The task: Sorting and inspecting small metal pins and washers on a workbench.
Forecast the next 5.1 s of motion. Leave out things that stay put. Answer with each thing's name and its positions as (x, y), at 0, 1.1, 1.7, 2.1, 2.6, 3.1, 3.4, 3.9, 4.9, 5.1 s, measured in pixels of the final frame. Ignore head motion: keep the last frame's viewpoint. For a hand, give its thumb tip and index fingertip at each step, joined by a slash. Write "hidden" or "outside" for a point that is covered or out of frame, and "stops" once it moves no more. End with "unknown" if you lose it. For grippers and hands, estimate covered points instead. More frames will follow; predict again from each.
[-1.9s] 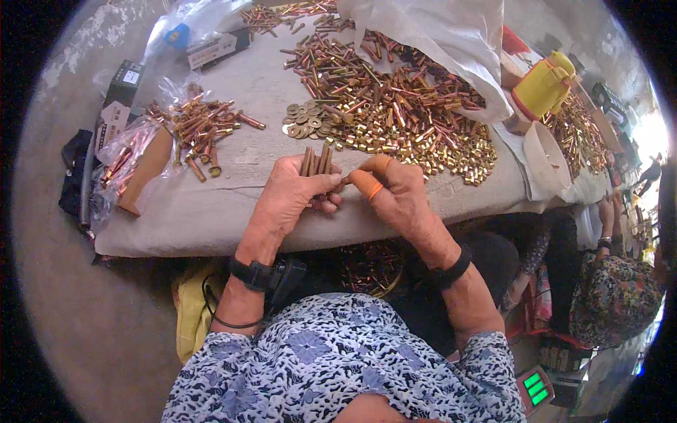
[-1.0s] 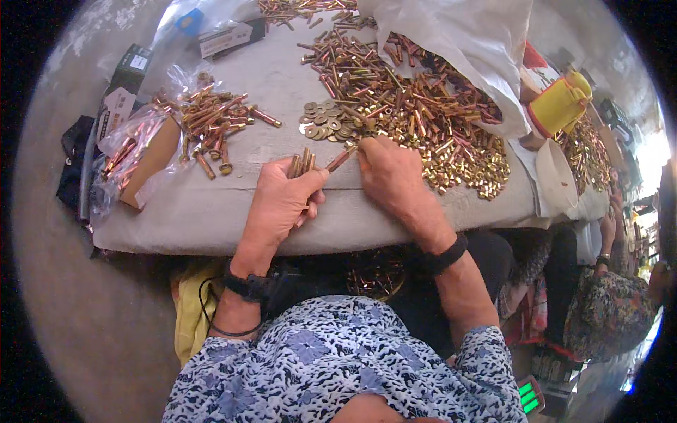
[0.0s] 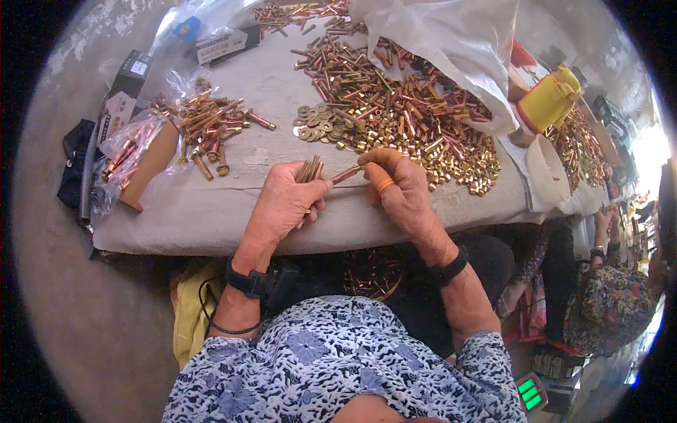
bunch of brass-coloured bolts: (310, 171) (314, 174) (315, 175) (312, 174) (312, 176) (314, 176) (315, 176) (315, 176) (293, 170) (304, 174)
brass-coloured anchor bolt: (345, 174) (347, 182) (348, 184) (349, 180) (350, 182) (352, 183) (353, 184) (346, 186) (262, 143) (262, 143)
brass-coloured anchor bolt: hidden hidden hidden hidden hidden hidden hidden hidden (308, 165) (323, 171)
small brass cone nut: (363, 166) (364, 177) (365, 180) (367, 172) (367, 175) (368, 177) (369, 178) hidden hidden hidden
left hand: (330, 182)/(324, 191) (331, 188)/(326, 194) (333, 190)/(326, 194) (331, 189)/(326, 194) (331, 189)/(325, 194) (334, 190)/(327, 194) (335, 191)/(328, 194) (335, 191)/(329, 194) (311, 172)/(315, 174) (323, 180)/(322, 187)
right hand: (370, 170)/(364, 163) (369, 177)/(367, 171) (368, 172)/(370, 175) (370, 171)/(369, 177) (375, 175)/(382, 171) (375, 174)/(382, 168) (374, 180)/(381, 174) (364, 179)/(372, 174) (345, 146)/(347, 138) (342, 164)/(341, 158)

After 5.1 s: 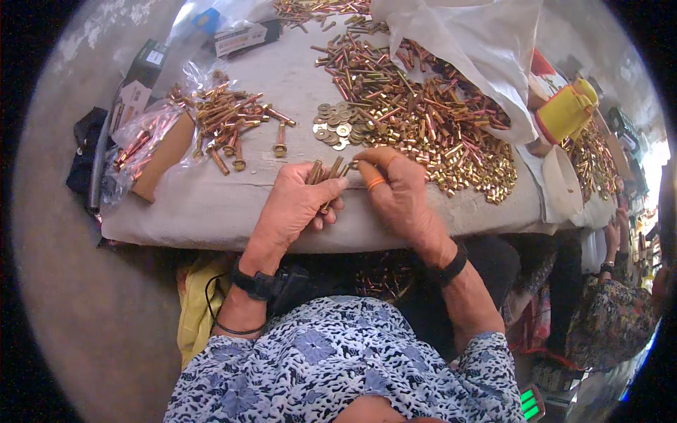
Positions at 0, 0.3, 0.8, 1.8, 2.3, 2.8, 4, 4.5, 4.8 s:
bunch of brass-coloured bolts: (325, 173) (333, 179) (343, 184) (336, 172) (346, 177) (347, 183) (317, 174) (321, 176) (324, 177)
brass-coloured anchor bolt: (344, 171) (354, 179) (365, 183) (367, 171) (377, 180) (381, 187) (348, 169) (353, 172) (358, 174)
flat metal washer: (353, 165) (359, 171) (370, 176) (368, 170) (376, 181) (380, 188) hidden hidden hidden
copper-coloured metal sleeve: hidden hidden hidden (395, 154) (399, 168) (400, 179) (350, 168) (355, 171) (359, 173)
left hand: (344, 180)/(342, 188) (355, 189)/(348, 198) (366, 194)/(360, 200) (360, 180)/(357, 188) (365, 192)/(360, 195) (369, 198)/(363, 198) (336, 181)/(334, 185) (339, 183)/(335, 191) (341, 184)/(336, 194)
right hand: (363, 166)/(363, 159) (365, 179)/(366, 170) (376, 184)/(376, 174) (410, 161)/(414, 149) (415, 172)/(417, 159) (417, 174)/(409, 165) (364, 161)/(372, 159) (382, 172)/(387, 167) (386, 170)/(385, 159)

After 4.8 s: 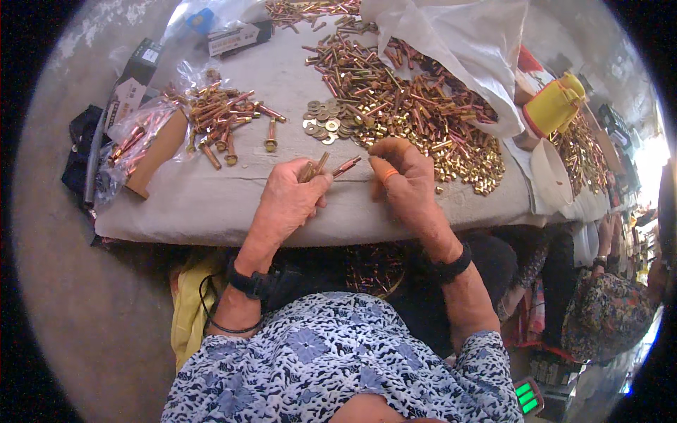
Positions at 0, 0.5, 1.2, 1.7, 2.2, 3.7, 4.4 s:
bunch of brass-coloured bolts: (313, 170) (316, 173) (321, 175) (320, 174) (320, 174) (313, 170) (287, 166)
brass-coloured anchor bolt: (346, 167) (349, 173) (350, 181) (351, 180) (355, 179) (347, 175) hidden
copper-coloured metal sleeve: (347, 166) (350, 172) (350, 181) (351, 180) (355, 180) (347, 175) hidden
small brass cone nut: (370, 154) (367, 165) (365, 177) (367, 176) (371, 175) hidden hidden
left hand: (330, 176)/(324, 186) (332, 181)/(329, 186) (334, 188)/(330, 190) (334, 187)/(331, 190) (334, 187)/(332, 189) (319, 175)/(321, 173) (308, 164)/(309, 176)
right hand: (374, 163)/(373, 153) (371, 169)/(367, 161) (370, 176)/(365, 172) (373, 171)/(372, 175) (377, 178)/(380, 174) (373, 175)/(375, 173) (351, 163)/(356, 162)

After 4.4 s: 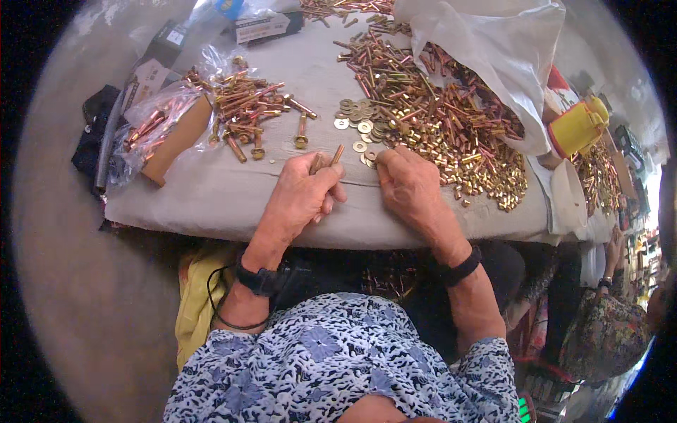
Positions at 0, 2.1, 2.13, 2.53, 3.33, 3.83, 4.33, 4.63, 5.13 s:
bunch of brass-coloured bolts: (317, 165) (347, 178) (347, 179) (350, 177) (358, 181) (395, 182) (387, 183) (388, 186) (390, 191)
brass-coloured anchor bolt: (336, 157) (388, 168) (387, 169) (387, 171) (394, 178) (410, 176) (418, 183) (419, 187) (424, 194)
flat metal washer: (373, 159) (376, 177) (374, 177) (375, 179) (381, 183) hidden hidden hidden hidden
copper-coloured metal sleeve: hidden hidden hidden (415, 163) (409, 174) (413, 179) (418, 183) (419, 187) (423, 193)
small brass cone nut: hidden hidden hidden hidden hidden hidden hidden (456, 200) (440, 191)
left hand: (340, 166)/(340, 178) (374, 180)/(373, 185) (373, 181)/(372, 186) (374, 182)/(370, 190) (380, 183)/(375, 183) (412, 183)/(405, 185) (408, 189)/(400, 198) (408, 193)/(401, 199) (407, 199)/(399, 205)
right hand: (382, 167)/(387, 167) (444, 156)/(444, 147) (440, 160)/(439, 150) (433, 168)/(426, 155) (432, 171)/(423, 162) (424, 172)/(417, 155) (469, 192)/(470, 186) (454, 214)/(460, 212) (439, 200)/(439, 186)

